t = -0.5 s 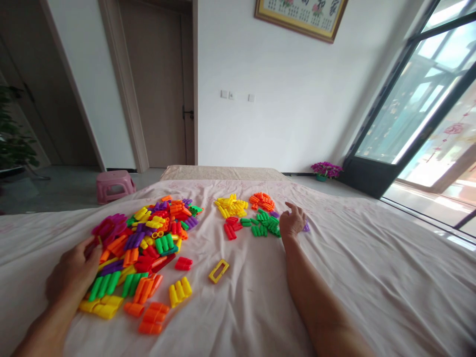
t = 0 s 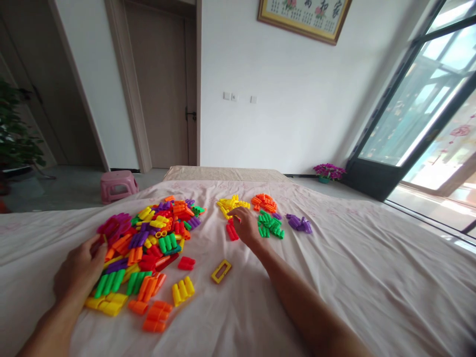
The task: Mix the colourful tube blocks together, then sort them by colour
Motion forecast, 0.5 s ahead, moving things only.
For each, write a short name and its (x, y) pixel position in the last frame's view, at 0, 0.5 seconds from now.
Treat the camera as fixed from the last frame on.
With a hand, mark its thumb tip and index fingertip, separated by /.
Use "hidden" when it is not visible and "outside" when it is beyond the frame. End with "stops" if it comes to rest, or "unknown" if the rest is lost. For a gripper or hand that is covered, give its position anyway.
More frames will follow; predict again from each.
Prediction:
right hand: (237, 218)/(227, 216) (203, 236)/(196, 224)

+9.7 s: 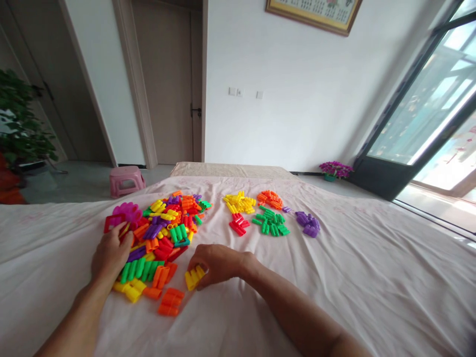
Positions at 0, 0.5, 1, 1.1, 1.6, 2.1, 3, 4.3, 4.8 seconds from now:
yellow three-tube block: (195, 278) (238, 208) hidden hidden hidden hidden hidden hidden hidden
wide orange tube block: (171, 302) (171, 302) (171, 302) (171, 302) (179, 299) (212, 240) (247, 203) hidden hidden
orange two-tube block: (161, 278) (161, 278) (161, 278) (161, 278) (174, 270) (202, 231) (204, 242) (206, 241) (251, 204)
yellow two-tube block: (134, 291) (134, 291) (134, 291) (134, 291) (153, 275) (168, 262) (168, 266) stops
right hand: (197, 290)/(189, 272) (236, 216)/(237, 205) (235, 218)/(227, 213) (231, 224)/(221, 220) (227, 229)/(216, 229) (224, 229)/(217, 228) (246, 207)/(247, 201) (212, 247)/(209, 241) (249, 205)/(248, 205)

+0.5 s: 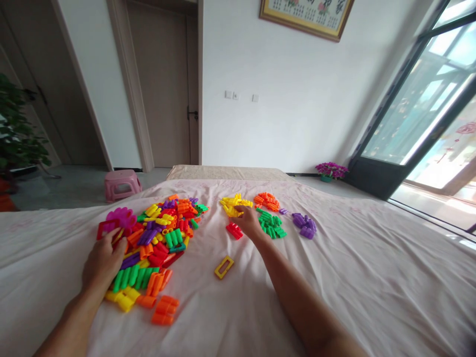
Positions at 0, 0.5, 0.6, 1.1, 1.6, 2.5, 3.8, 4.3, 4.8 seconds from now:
wide orange tube block: (165, 310) (165, 310) (165, 310) (174, 306) (208, 244) (243, 206) hidden hidden hidden
orange two-tube block: (155, 285) (155, 285) (155, 285) (169, 276) (197, 235) (199, 246) (202, 245) (248, 206) (259, 202)
green two-tube block: (144, 279) (144, 279) (144, 279) (153, 274) hidden hidden hidden hidden hidden
yellow two-tube block: (127, 298) (127, 298) (127, 298) (147, 281) (162, 268) (162, 273) stops
right hand: (232, 219)/(233, 208) (231, 221)/(223, 216) (227, 227)/(216, 223) (224, 233)/(212, 232) (220, 233)/(213, 231) (242, 210)/(243, 203) (208, 251)/(205, 245) (245, 207)/(245, 207) (254, 207)/(252, 202)

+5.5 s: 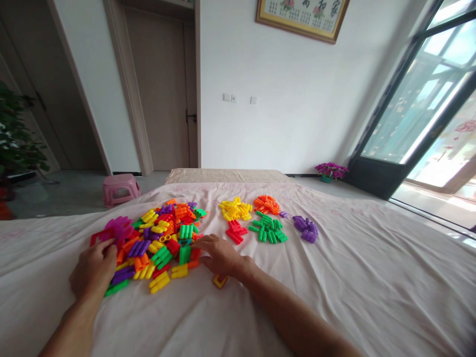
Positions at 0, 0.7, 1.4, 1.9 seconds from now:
small orange tube block: (196, 254) (204, 254) (224, 223) (244, 207)
right hand: (202, 260)/(190, 250) (202, 262)/(203, 253) (224, 220)/(223, 226) (238, 210)/(242, 206)

